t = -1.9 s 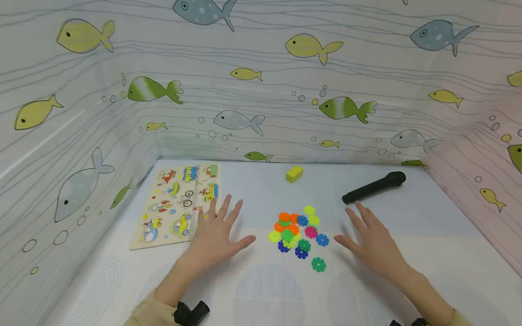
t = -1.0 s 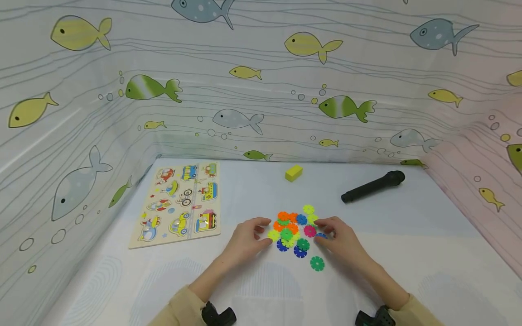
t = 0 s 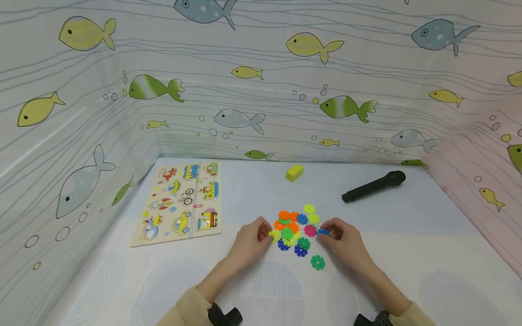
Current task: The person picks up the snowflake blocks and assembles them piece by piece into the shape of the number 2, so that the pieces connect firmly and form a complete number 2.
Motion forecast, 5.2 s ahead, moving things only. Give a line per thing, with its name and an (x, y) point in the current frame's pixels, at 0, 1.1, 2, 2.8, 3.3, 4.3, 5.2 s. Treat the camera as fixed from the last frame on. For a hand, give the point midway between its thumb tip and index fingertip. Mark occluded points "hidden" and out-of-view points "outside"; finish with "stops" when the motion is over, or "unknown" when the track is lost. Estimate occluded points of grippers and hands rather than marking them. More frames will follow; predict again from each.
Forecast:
light blue snowflake block: (323, 232) (295, 222) (291, 226) (291, 230) (292, 232) (293, 235) (283, 225)
left hand: (267, 236) (267, 225) (269, 224) (270, 226) (272, 229) (272, 233) (263, 224)
right hand: (316, 234) (296, 225) (291, 231) (291, 235) (291, 238) (293, 239) (306, 226)

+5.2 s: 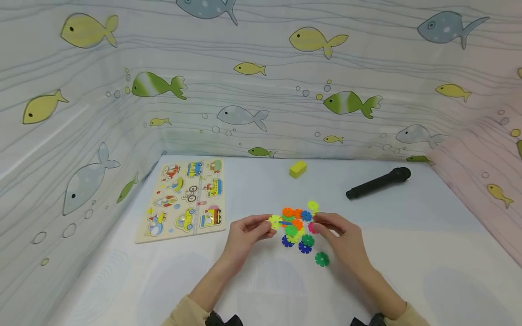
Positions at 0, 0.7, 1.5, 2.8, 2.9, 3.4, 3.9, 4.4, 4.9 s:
yellow snowflake block: (276, 222) (261, 210) (260, 211) (270, 215) (270, 215) (272, 218) (274, 220) stops
light blue snowflake block: (286, 223) (271, 209) (270, 210) (280, 215) (280, 215) (283, 219) (285, 220) stops
dark green snowflake block: (308, 241) (308, 241) (310, 232) (297, 219) (297, 219) (301, 222) (298, 224) stops
left hand: (266, 222) (252, 211) (252, 211) (260, 217) (261, 217) (263, 219) (265, 220) stops
right hand: (310, 224) (307, 233) (303, 237) (294, 222) (294, 222) (299, 224) stops

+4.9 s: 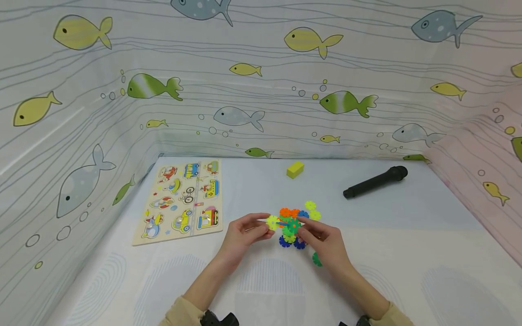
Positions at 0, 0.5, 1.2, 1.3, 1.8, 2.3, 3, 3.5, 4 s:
yellow snowflake block: (272, 223) (273, 226) (274, 228) (273, 228) (273, 229) (269, 232) (259, 222) (248, 217) (246, 217)
light blue snowflake block: (282, 224) (282, 227) (282, 230) (282, 229) (282, 230) (279, 231) (268, 219) (258, 213) (255, 212)
dark green snowflake block: (294, 225) (293, 228) (292, 231) (291, 230) (292, 229) (289, 230) (277, 216) (267, 209) (264, 209)
left hand: (264, 224) (265, 228) (265, 232) (266, 231) (267, 227) (272, 234) (263, 222) (254, 212) (251, 209)
right hand: (293, 226) (293, 228) (292, 231) (292, 231) (291, 230) (289, 233) (311, 228) (307, 244) (308, 253)

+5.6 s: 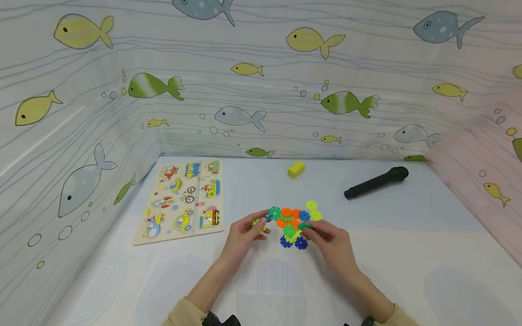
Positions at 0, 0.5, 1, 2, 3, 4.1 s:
yellow snowflake block: (258, 224) (264, 229) (265, 231) (265, 233) stops
light blue snowflake block: (267, 218) (273, 225) (275, 227) (276, 232) stops
dark green snowflake block: (275, 213) (282, 220) (285, 223) (287, 231) stops
dark green snowflake block: (304, 226) (302, 225) (300, 227) (300, 231) (300, 235) (299, 237)
left hand: (263, 217) (269, 226) (270, 228) (273, 232) (273, 235) (273, 236)
right hand: (299, 231) (298, 232) (297, 233) (297, 234) (297, 241) (295, 242)

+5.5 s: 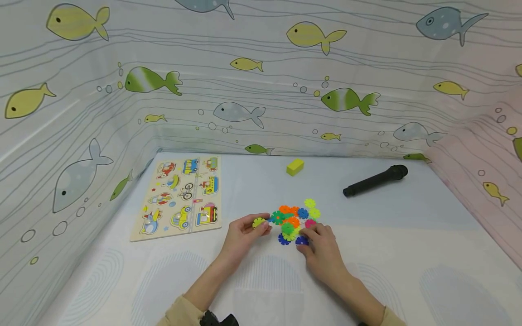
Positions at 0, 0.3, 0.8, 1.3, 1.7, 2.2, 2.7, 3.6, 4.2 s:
light blue snowflake block: (268, 221) (268, 221) (269, 221) (270, 222) (272, 224) stops
dark green snowflake block: (278, 217) (277, 218) (278, 218) (280, 220) (281, 222) (282, 225) stops
dark green snowflake block: (288, 216) (287, 216) (288, 217) (290, 219) (292, 222) (292, 226) stops
dark blue snowflake block: (302, 241) (303, 241) (305, 230) (305, 225) (304, 227) stops
right hand: (294, 243) (295, 244) (298, 230) (301, 227) (302, 227) (301, 226) (301, 229) stops

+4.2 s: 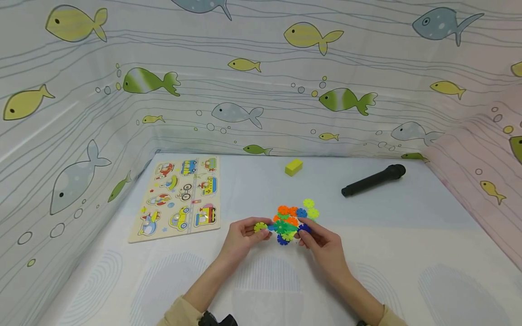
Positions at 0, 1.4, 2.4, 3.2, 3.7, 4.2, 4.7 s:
yellow snowflake block: (260, 227) (261, 227) (262, 228) (262, 256) (258, 252) (255, 250) (253, 249)
light blue snowflake block: (272, 227) (272, 229) (273, 229) (268, 237) (264, 243) (262, 241) hidden
dark green snowflake block: (281, 227) (283, 230) (284, 228) (278, 240) (271, 234) stops
dark green snowflake block: (291, 228) (292, 230) (293, 229) (286, 236) (278, 227) stops
dark blue snowflake block: (304, 229) (304, 230) (302, 229) (296, 230) (284, 219) stops
left hand: (265, 227) (266, 228) (267, 229) (276, 237) (268, 227) stops
right hand: (295, 228) (296, 234) (294, 232) (291, 230) (285, 239) stops

